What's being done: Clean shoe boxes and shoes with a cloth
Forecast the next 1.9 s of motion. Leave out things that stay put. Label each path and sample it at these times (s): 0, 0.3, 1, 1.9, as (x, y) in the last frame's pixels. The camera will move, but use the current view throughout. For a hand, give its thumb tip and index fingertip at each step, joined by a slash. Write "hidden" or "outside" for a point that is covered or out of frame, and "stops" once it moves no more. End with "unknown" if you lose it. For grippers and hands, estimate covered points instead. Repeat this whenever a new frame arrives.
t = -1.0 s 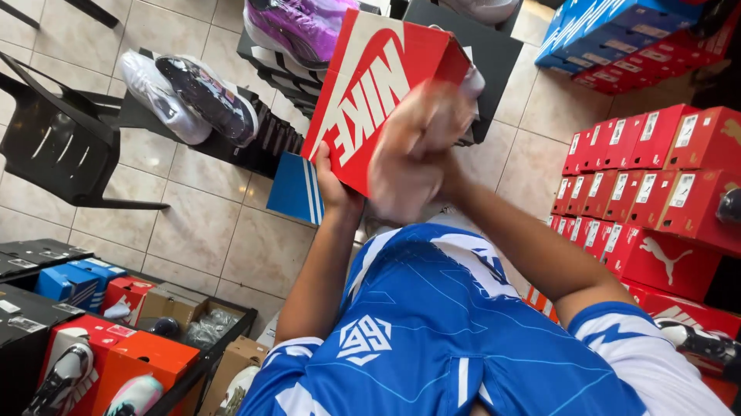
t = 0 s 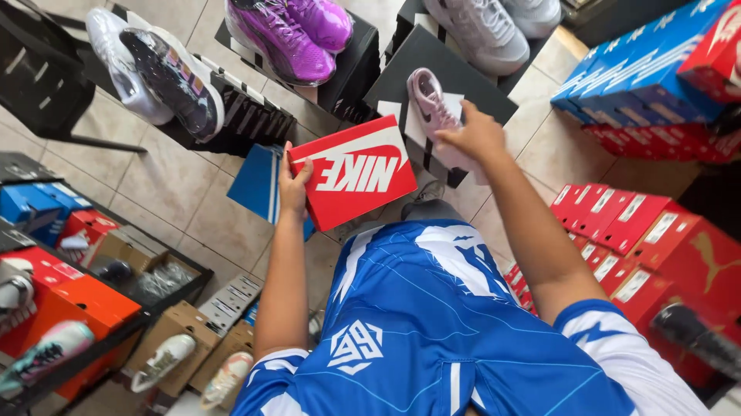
red Nike shoe box: (353, 172) (363, 172) (380, 211) (434, 255)
pale pink cloth: (461, 158) (458, 150) (440, 239) (438, 334)
small light pink Nike sneaker: (433, 104) (433, 97) (375, 212) (454, 262)
left hand: (306, 156)/(286, 142) (310, 162)/(296, 151) (341, 168)/(342, 149) (440, 204)/(445, 180)
right hand: (443, 133)/(463, 110) (437, 132)/(445, 115) (404, 228)/(396, 194) (467, 300)/(470, 284)

